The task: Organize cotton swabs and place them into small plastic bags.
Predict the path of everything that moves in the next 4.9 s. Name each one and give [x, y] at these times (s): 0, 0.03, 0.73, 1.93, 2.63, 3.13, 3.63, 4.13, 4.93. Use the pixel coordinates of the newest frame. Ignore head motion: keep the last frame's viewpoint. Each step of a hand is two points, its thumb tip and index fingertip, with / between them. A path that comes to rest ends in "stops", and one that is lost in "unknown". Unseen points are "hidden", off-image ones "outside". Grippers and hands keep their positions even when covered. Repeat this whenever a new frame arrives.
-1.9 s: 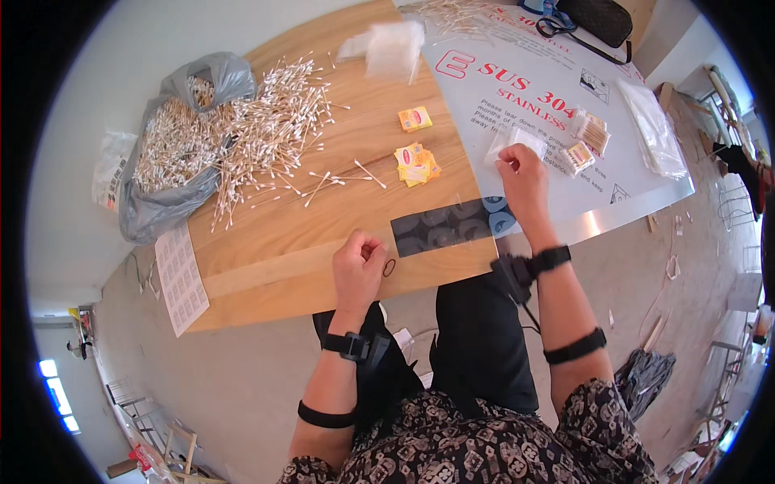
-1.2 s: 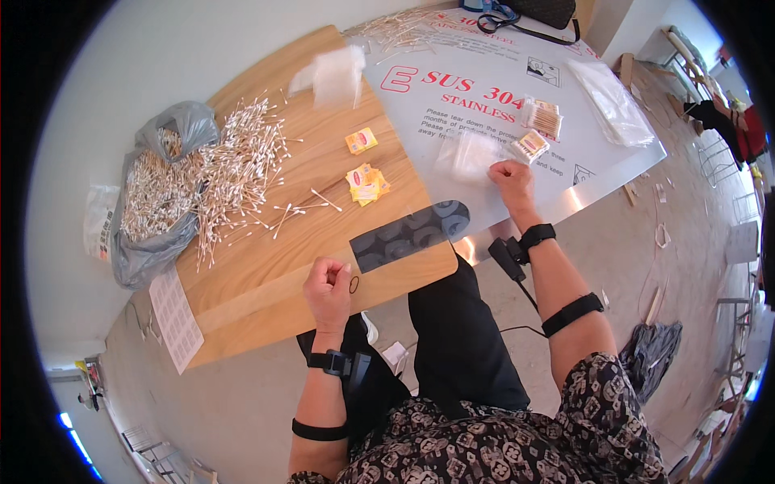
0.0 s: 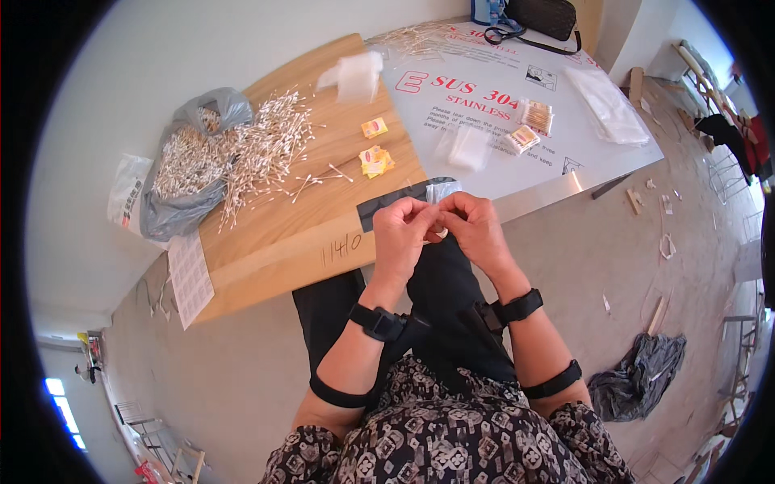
small clear plastic bag: [443, 194] [443, 195] [467, 186] [461, 185] [434, 194] stops
small bunch of cotton swabs: [317, 179] [317, 179] [317, 179] [317, 179] [317, 179] [309, 183] [342, 223] stops
left hand: [435, 203]/[439, 211] [430, 204]/[435, 216] [441, 193]/[442, 181] [433, 179]/[436, 176] [412, 191]/[409, 185] [299, 200]/[293, 197] [344, 238]/[339, 232] [345, 243]/[343, 232] [358, 244]/[332, 215]
right hand: [438, 212]/[438, 214] [434, 216]/[434, 217] [446, 210]/[454, 209] [456, 200]/[457, 205] [429, 220]/[436, 225] [413, 229]/[416, 228] [354, 177]/[358, 171] [328, 187]/[331, 178] [358, 206]/[358, 205]

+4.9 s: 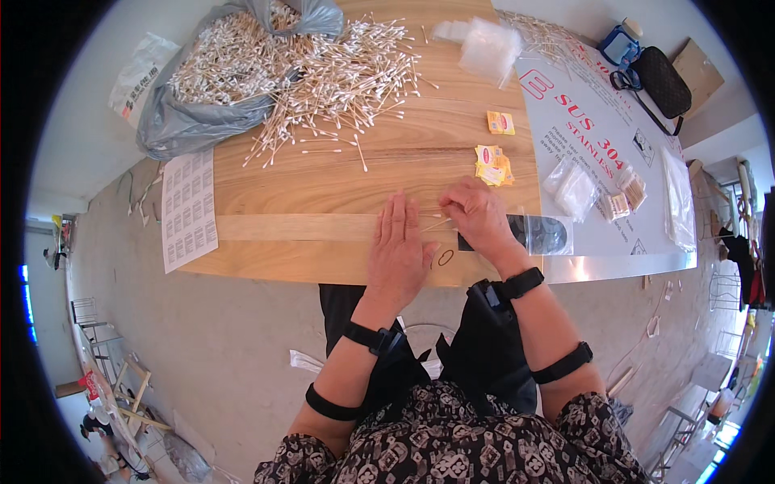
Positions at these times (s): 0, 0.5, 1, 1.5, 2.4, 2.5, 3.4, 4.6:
left hand: [431, 246]/[414, 202] [444, 251]/[422, 205] [439, 250]/[419, 205] [417, 227]/[402, 198] [384, 212]/[385, 195] [362, 196]/[362, 188] [335, 160]/[334, 155] [394, 189]/[397, 168]
right hand: [449, 204]/[449, 203] [453, 230]/[455, 222] [452, 247]/[451, 239] [462, 224]/[464, 203] [455, 234]/[453, 214] [458, 229]/[454, 213] [453, 230]/[451, 224] [448, 221]/[453, 216]

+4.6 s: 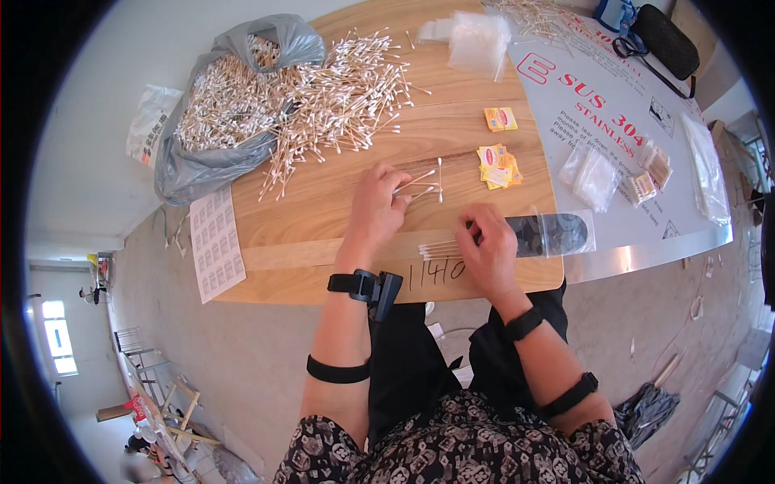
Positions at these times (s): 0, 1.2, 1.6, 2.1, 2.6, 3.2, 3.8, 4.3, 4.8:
small bunch of cotton swabs: [441, 250] [441, 250] [441, 250] [441, 250] [441, 250] [442, 232] [458, 232] [449, 229] [460, 226]
left hand: [405, 202]/[406, 181] [349, 155]/[351, 142] [348, 136]/[355, 132] [374, 135]/[367, 137] [426, 189]/[428, 183] [389, 189]/[397, 185] [469, 257]/[443, 208] [442, 221]/[412, 189] [469, 233]/[441, 191]
right hand: [461, 229]/[466, 224] [465, 216]/[469, 215] [468, 213]/[470, 213] [468, 213]/[471, 213] [463, 211]/[459, 185] [456, 197]/[458, 197] [474, 188]/[472, 188] [491, 203]/[476, 185] [513, 198]/[489, 181]

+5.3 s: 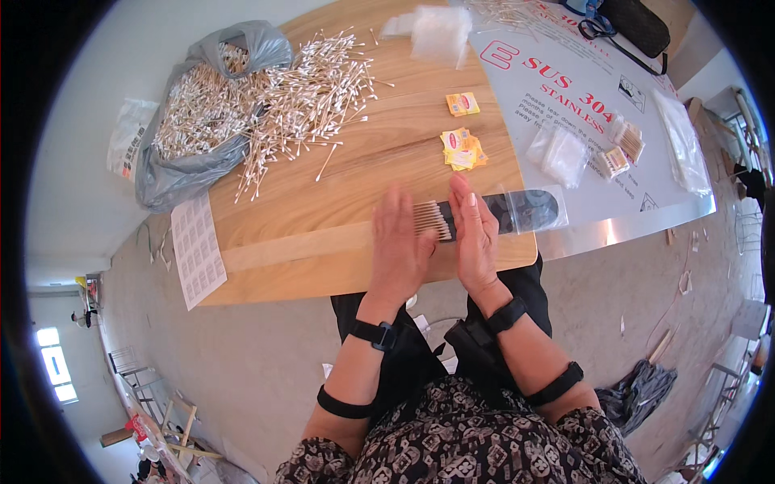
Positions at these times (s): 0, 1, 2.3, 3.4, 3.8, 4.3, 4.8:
small clear plastic bag: [538, 209] [538, 209] [534, 206] [527, 205] stops
small bunch of cotton swabs: [429, 220] [428, 225] [474, 213] [490, 213] [496, 213] [493, 207] [492, 207]
left hand: [438, 229]/[405, 190] [440, 249]/[413, 205] [479, 257]/[456, 203] [498, 259]/[482, 205] [496, 248]/[488, 198] [487, 235]/[489, 228] [475, 228]/[477, 226]
right hand: [472, 195]/[457, 177] [451, 241]/[438, 211] [510, 222]/[522, 219] [514, 215]/[520, 218] [522, 219]/[525, 221] [528, 225]/[532, 224] [531, 224]/[534, 225]

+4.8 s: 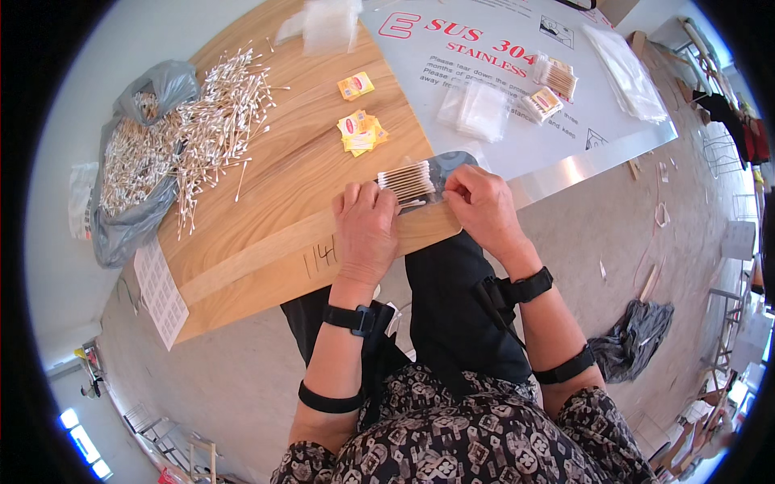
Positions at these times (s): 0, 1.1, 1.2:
right hand: [454, 191]/[458, 191] [457, 161]/[446, 167] [456, 162]/[445, 167]

